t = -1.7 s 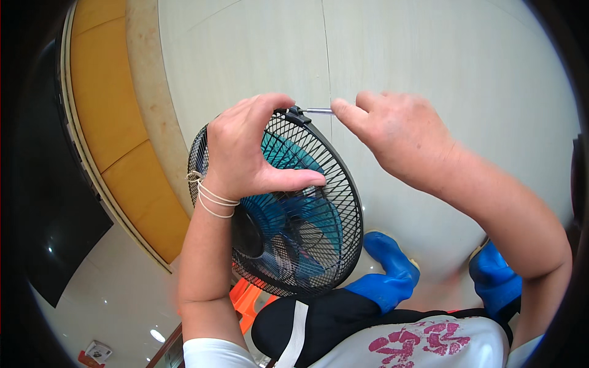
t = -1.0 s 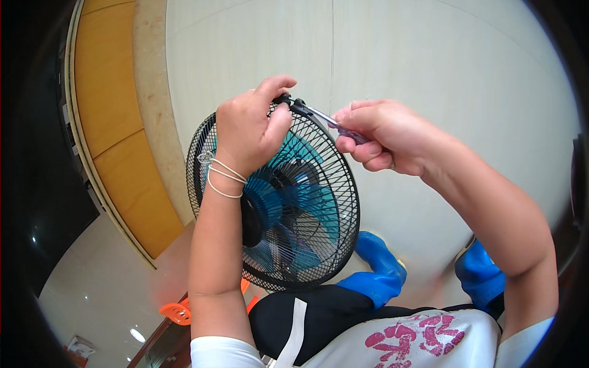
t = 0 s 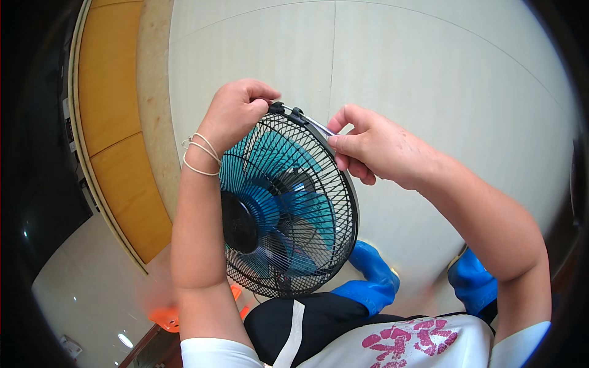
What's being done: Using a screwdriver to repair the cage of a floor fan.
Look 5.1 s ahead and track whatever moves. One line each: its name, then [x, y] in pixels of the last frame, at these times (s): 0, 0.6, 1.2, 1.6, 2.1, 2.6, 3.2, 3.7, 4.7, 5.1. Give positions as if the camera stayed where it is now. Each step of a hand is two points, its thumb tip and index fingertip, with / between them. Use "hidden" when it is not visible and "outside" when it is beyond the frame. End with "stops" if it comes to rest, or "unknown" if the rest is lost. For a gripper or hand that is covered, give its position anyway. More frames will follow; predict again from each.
black floor fan with blue blades and wire cage: [265, 206] [265, 206] [269, 205] [268, 202] [273, 197] [275, 197] [273, 197] [280, 191] [288, 172] [290, 172]
black plastic cage retaining ring: [322, 138] [332, 145] [382, 171] [372, 175] [382, 174] [378, 227] [394, 226] [370, 162] [339, 149] [331, 154]
screwdriver with purple handle: [332, 136] [341, 143] [407, 153] [432, 150] [462, 163] stops
left hand: [255, 100]/[272, 91] [271, 101]/[275, 104] [270, 97]/[270, 102] [266, 98]/[268, 100] [272, 90]/[274, 93] [275, 88]/[272, 92] [278, 90]/[273, 92] [290, 91]/[285, 92] [229, 237]/[255, 212] [233, 237]/[246, 220]
right hand: [337, 143]/[336, 145] [346, 152]/[345, 151] [408, 157]/[407, 153] [433, 149]/[432, 139] [375, 133]/[379, 120] [381, 214]/[388, 185] [385, 183]/[386, 171] [310, 94]/[313, 95] [342, 54]/[332, 65] [345, 43]/[339, 59]

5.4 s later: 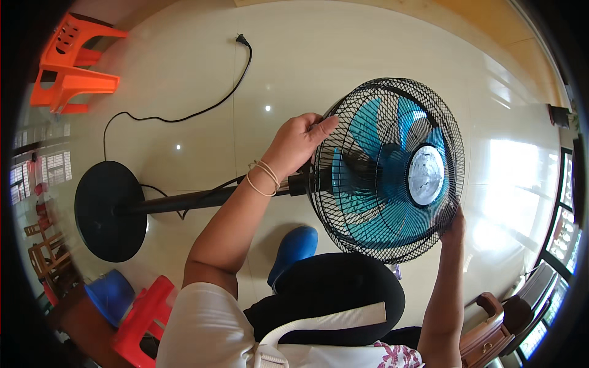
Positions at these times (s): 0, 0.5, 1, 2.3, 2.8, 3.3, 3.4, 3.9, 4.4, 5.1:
black plastic cage retaining ring: [437, 226] [437, 227] [441, 225] [435, 237] [439, 232] [439, 231] [440, 228] [427, 233] [428, 237] [429, 229]
left hand: [335, 122]/[325, 130] [328, 129]/[329, 132] [329, 140]/[323, 143] [313, 143]/[314, 144] [331, 117]/[337, 105] [336, 127]/[327, 100] [334, 129]/[328, 104] [304, 112]/[313, 101] [313, 125]/[322, 103] [310, 121]/[321, 94]
right hand: [456, 202]/[446, 195] [455, 199]/[445, 194] [459, 199]/[449, 194] [457, 202]/[448, 194] [458, 203]/[448, 196] [455, 198]/[450, 198] [457, 199]/[449, 200] [447, 189]/[438, 188] stops

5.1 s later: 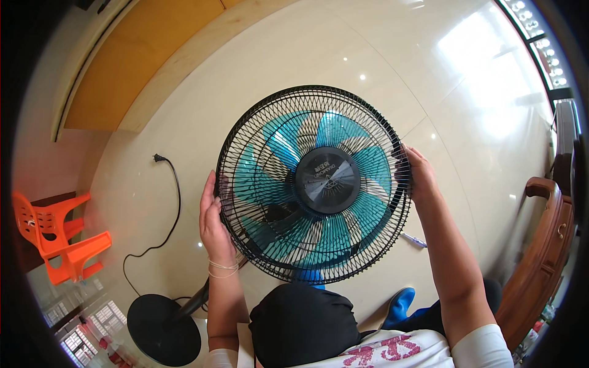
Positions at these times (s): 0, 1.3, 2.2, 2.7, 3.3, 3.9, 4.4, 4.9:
black floor fan with blue blades and wire cage: [318, 183] [316, 189] [319, 188] [319, 189] [319, 187] [314, 188] [310, 193] [317, 193]
black plastic cage retaining ring: [396, 202] [394, 207] [397, 209] [399, 207] [398, 209] [398, 216] stops
left hand: [216, 202]/[213, 173] [213, 181]/[212, 160] [207, 182]/[219, 167] [226, 220]/[233, 200] [227, 221]/[239, 210] [223, 231]/[224, 216] [212, 235]/[210, 211] [186, 202]/[205, 189]
right hand: [403, 144]/[395, 147] [405, 148]/[396, 151] [412, 150]/[402, 151] [415, 146]/[404, 151] [417, 147]/[404, 154] [415, 147]/[403, 148] [406, 145]/[395, 148] [402, 148]/[394, 150]

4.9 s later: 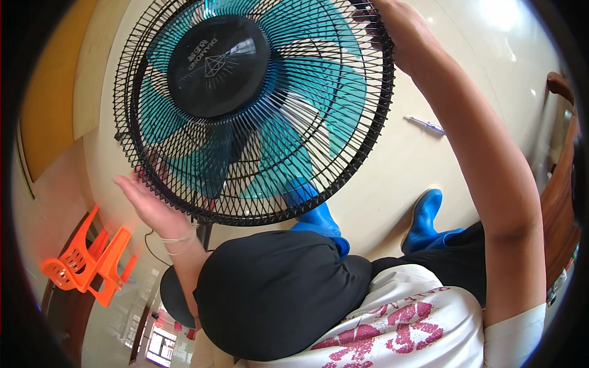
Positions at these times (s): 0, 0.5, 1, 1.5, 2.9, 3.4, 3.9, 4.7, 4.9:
black floor fan with blue blades and wire cage: [244, 92] [251, 98] [235, 90] [239, 80] [252, 89] [253, 85] [246, 89] [253, 88] [256, 84]
black plastic cage retaining ring: [387, 87] [379, 92] [360, 87] [362, 94] [372, 93] [372, 99] [367, 83] [367, 100] [374, 100]
left hand: [113, 177]/[138, 149] [126, 154]/[129, 128] [116, 156]/[122, 132] [124, 37]/[142, 48] [137, 46]/[150, 56] [128, 45]/[140, 66] [120, 64]/[139, 67] [129, 71]/[136, 55] [126, 71]/[134, 56]
right hand: outside/[351, 5] outside/[339, 6] outside/[335, 9] [353, 2]/[346, 15] [370, 14]/[352, 20] [370, 16]/[353, 21] [363, 9]/[340, 15] [388, 40]/[370, 37] [401, 49]/[384, 43]

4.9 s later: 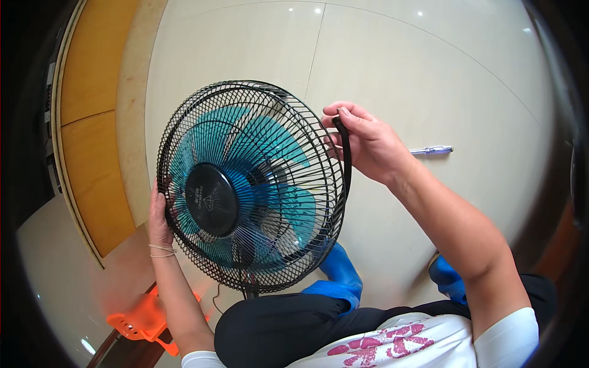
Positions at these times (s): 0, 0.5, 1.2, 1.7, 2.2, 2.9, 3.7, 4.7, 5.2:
black floor fan with blue blades and wire cage: [243, 189] [246, 188] [225, 186] [216, 179] [230, 168] [231, 180] [244, 198] [243, 180] [244, 197]
black plastic cage retaining ring: [348, 161] [355, 203] [315, 184] [281, 170] [293, 166] [272, 164] [236, 146] [243, 113] [223, 123]
left hand: [160, 191]/[164, 173] [159, 190]/[164, 174] [162, 194]/[164, 181] [155, 196]/[162, 185] [167, 187]/[170, 179] [165, 208]/[167, 194] [167, 222]/[174, 219] [177, 212]/[178, 209] [170, 225]/[175, 218]
right hand: [342, 106]/[326, 109] [325, 161]/[324, 143] [277, 144]/[279, 133] [247, 127]/[248, 127] [258, 112]/[263, 121] [250, 124]/[269, 130] [231, 112]/[261, 121] [223, 81]/[234, 91] [218, 103]/[225, 107]

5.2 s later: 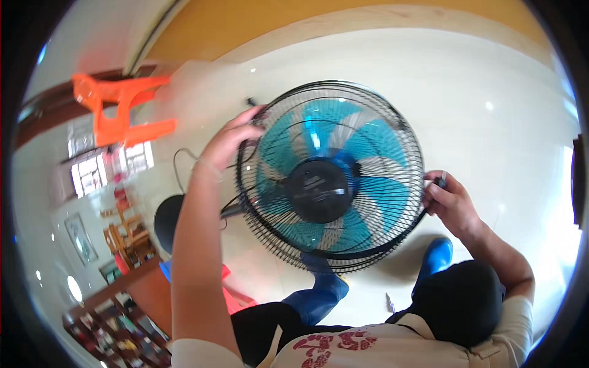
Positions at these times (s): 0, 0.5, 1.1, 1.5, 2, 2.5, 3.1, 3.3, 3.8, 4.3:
black floor fan with blue blades and wire cage: [327, 180] [305, 181] [301, 182] [301, 179] [302, 178] [299, 177] [304, 180] [309, 178] [319, 182] [319, 182]
black plastic cage retaining ring: [414, 224] [403, 222] [401, 225] [398, 229] [397, 230] [393, 237] [371, 97] [374, 100] [355, 95] [370, 108]
left hand: [259, 130]/[264, 109] [270, 92]/[263, 102] [306, 105]/[305, 82] [308, 96]/[306, 73] [301, 95]/[306, 74] [307, 87]/[309, 70] [303, 83]/[306, 69] [310, 91]/[309, 76] [261, 26]/[266, 35] [273, 25]/[278, 29]
right hand: [432, 185]/[425, 177] [410, 188]/[404, 181] [402, 197]/[402, 187] [400, 204]/[402, 188] [397, 206]/[403, 184] [397, 209]/[398, 195] [428, 168]/[434, 154] [414, 143]/[417, 120] [399, 138]/[396, 133] [400, 145]/[401, 132]

